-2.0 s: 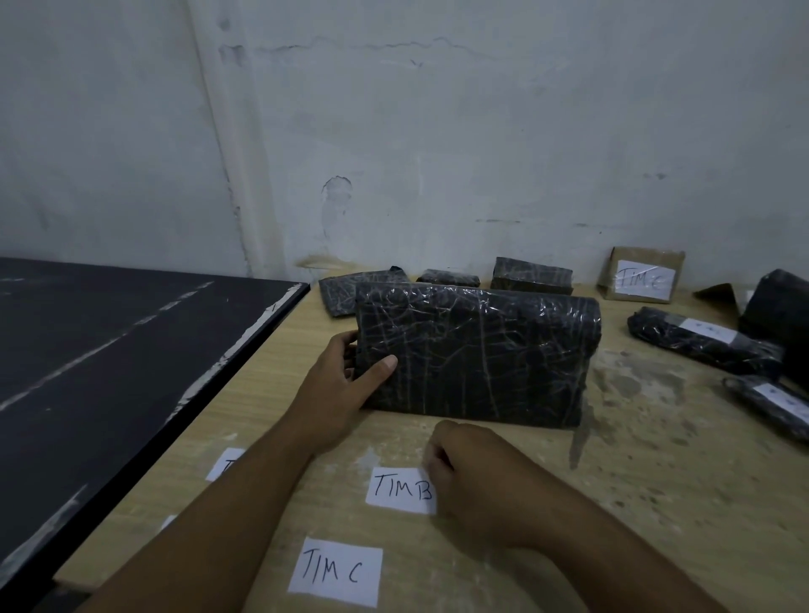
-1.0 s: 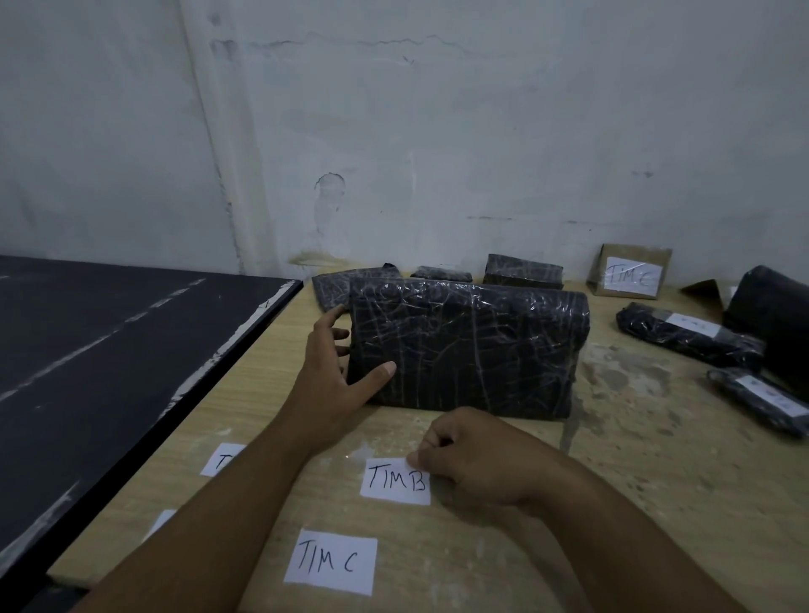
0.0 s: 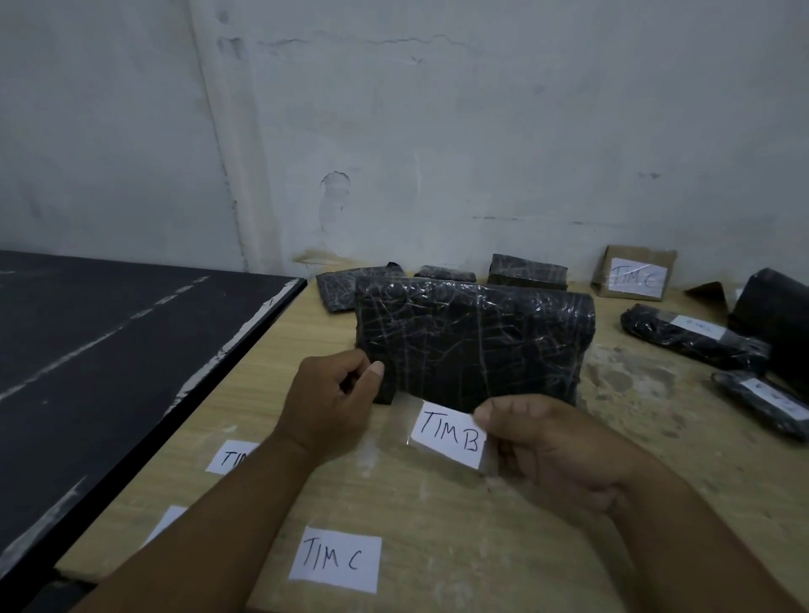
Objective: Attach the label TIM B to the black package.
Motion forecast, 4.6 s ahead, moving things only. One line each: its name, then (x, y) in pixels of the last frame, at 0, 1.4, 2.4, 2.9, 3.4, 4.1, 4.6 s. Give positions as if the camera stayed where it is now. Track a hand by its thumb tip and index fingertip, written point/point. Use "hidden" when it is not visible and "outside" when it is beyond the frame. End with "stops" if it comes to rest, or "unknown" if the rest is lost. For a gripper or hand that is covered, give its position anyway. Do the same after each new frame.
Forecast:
white TIM B label with tape: (450, 434) (477, 354) (473, 347) stops
left hand: (378, 360)/(362, 394) (393, 321)/(392, 320) (466, 343)/(433, 278) (454, 340)/(431, 282) (464, 326)/(434, 283) (436, 315)/(434, 275) (432, 346)/(435, 274)
right hand: (476, 419)/(466, 441) (501, 354)/(501, 364) (495, 345)/(494, 351) (487, 337)/(497, 353) (478, 331)/(527, 280) (496, 319)/(503, 271) (491, 345)/(504, 276)

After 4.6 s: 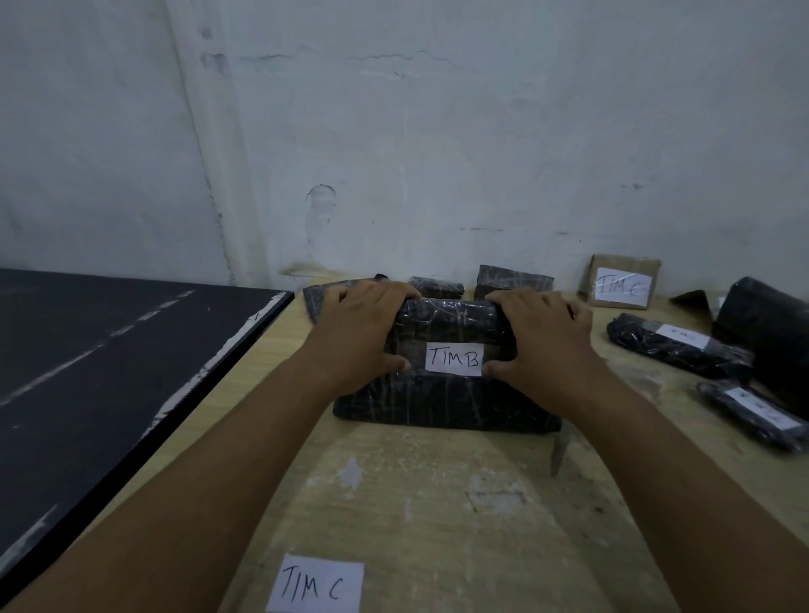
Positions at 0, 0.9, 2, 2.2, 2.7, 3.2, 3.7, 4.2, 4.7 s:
white TIM B label with tape: (454, 359) (454, 359) (465, 353) (463, 349) (462, 341) (463, 345) stops
left hand: (415, 361)/(417, 289) (428, 353)/(417, 293) (446, 339)/(414, 296) (440, 337)/(404, 302) (445, 326)/(408, 310) (455, 307)/(411, 312) (455, 311)/(412, 313) (436, 349)/(412, 296) (431, 355)/(412, 303)
right hand: (474, 360)/(487, 290) (457, 351)/(489, 295) (494, 331)/(500, 274) (473, 351)/(539, 305) (426, 389)/(442, 333) (426, 393)/(444, 330) (424, 403)/(424, 339) (479, 388)/(496, 326) (466, 389)/(486, 320)

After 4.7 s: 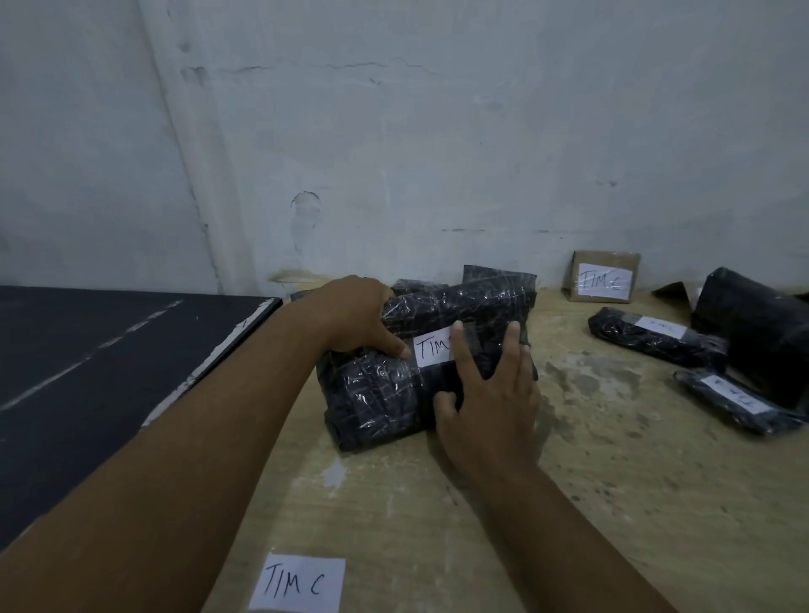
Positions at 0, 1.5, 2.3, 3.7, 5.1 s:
large black wrapped box package: (429, 360) (430, 363) (466, 357) (589, 322) (589, 322)
white TIM B label with tape: (437, 346) (439, 348) (493, 338) hidden hidden
left hand: (411, 354)/(392, 305) (415, 351)/(396, 322) (417, 319)/(437, 315) (447, 390)/(436, 360) (396, 330)/(353, 307)
right hand: (446, 386)/(462, 318) (445, 326)/(529, 315) (509, 305)/(522, 288) (461, 373)/(457, 341) (393, 307)/(407, 294)

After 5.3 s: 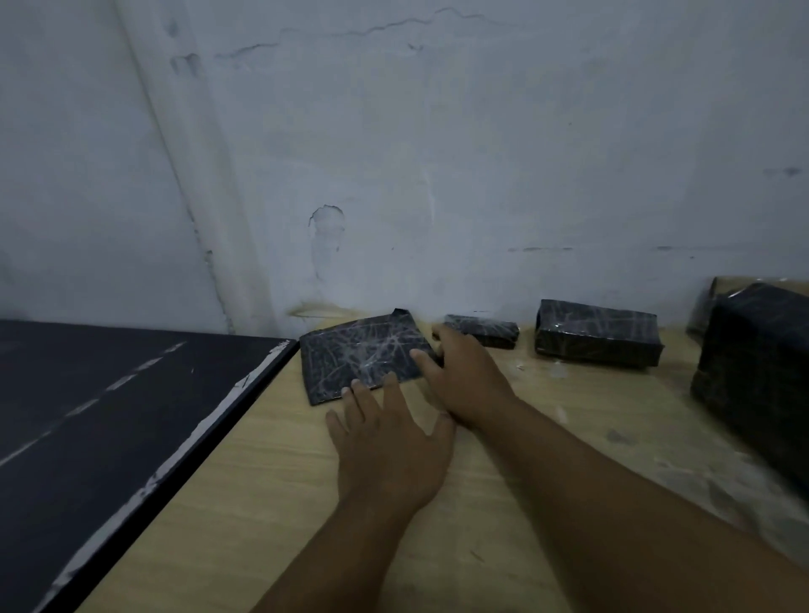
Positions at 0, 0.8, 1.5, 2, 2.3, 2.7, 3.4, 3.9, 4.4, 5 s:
flat black wrapped package: (369, 356) (412, 360) (509, 573) outside outside stops
left hand: (446, 404)/(383, 365) (400, 388)/(315, 360) (426, 530)/(440, 548) (196, 554)/(192, 579) (169, 526)/(177, 573) (161, 511)/(168, 563) (173, 542)/(188, 580) (172, 569)/(186, 606) outside outside
right hand: (413, 349)/(431, 333) (442, 401)/(440, 391) (591, 550)/(641, 479) outside/(532, 544) outside outside outside outside outside outside

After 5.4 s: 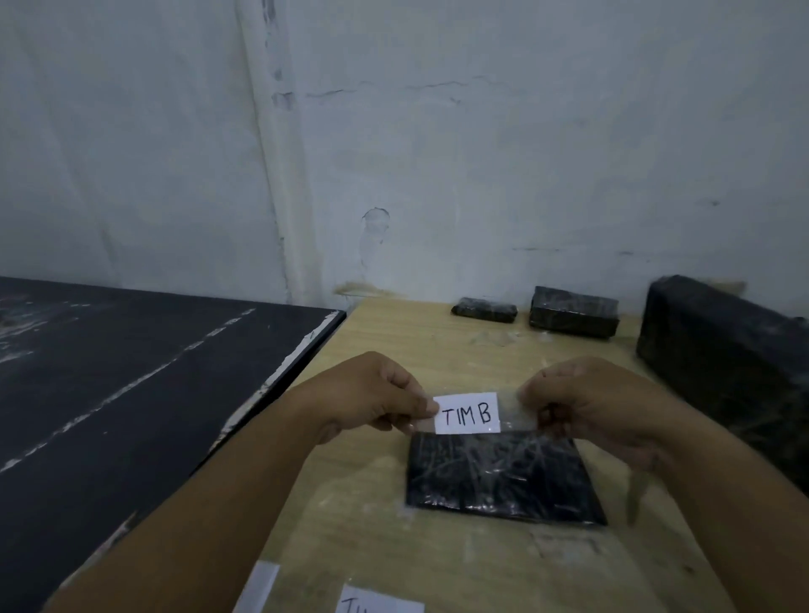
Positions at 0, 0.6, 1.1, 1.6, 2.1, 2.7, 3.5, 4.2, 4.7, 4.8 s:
flat black wrapped package: (501, 470) (501, 470) (501, 470) (499, 470) (499, 462) (495, 460) (502, 458) (503, 390) (511, 384) (512, 384)
white TIM B label with tape: (466, 413) (501, 438) (500, 427) (496, 413) (497, 440) (496, 442) (497, 441) (509, 388) (517, 385) (517, 385)
left hand: (435, 410)/(431, 416) (439, 421)/(430, 433) (454, 380)/(437, 425) (484, 404)/(475, 422) (471, 417)/(442, 437) (473, 408)/(442, 426) (451, 392)/(416, 400) (469, 367)/(450, 369) (497, 400)/(461, 362) (495, 401)/(461, 362)
right hand: (519, 404)/(520, 415) (542, 435)/(547, 444) (539, 417)/(539, 425) (544, 404)/(543, 415) (545, 438)/(551, 449) (545, 453)/(559, 461) (547, 446)/(594, 458) (500, 383)/(556, 375) (502, 364)/(565, 367) (519, 356)/(567, 370)

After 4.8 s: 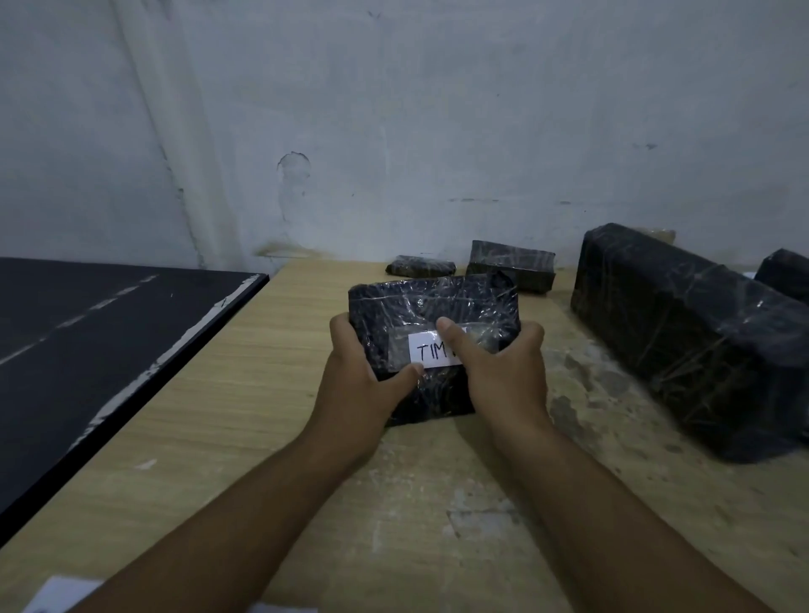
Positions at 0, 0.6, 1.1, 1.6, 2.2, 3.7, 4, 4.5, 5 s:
flat black wrapped package: (435, 346) (430, 349) (428, 349) (429, 350) (414, 351) (420, 348) (414, 348) (426, 349) (438, 350)
white TIM B label with tape: (437, 348) (433, 347) (430, 346) (430, 349) (416, 351) (427, 345) (418, 343) (431, 345) (452, 344)
left hand: (416, 366)/(377, 326) (384, 339)/(375, 328) (394, 359)/(374, 328) (397, 346)/(377, 331) (377, 320)/(368, 326) (380, 326)/(379, 327) (370, 321)/(370, 326) (384, 328)/(381, 316) (391, 334)/(402, 322)
right hand: (442, 316)/(495, 328) (481, 337)/(487, 329) (448, 354)/(487, 330) (487, 314)/(494, 348) (449, 317)/(475, 334) (476, 318)/(479, 339) (463, 354)/(464, 329) (474, 310)/(484, 339) (405, 333)/(523, 302)

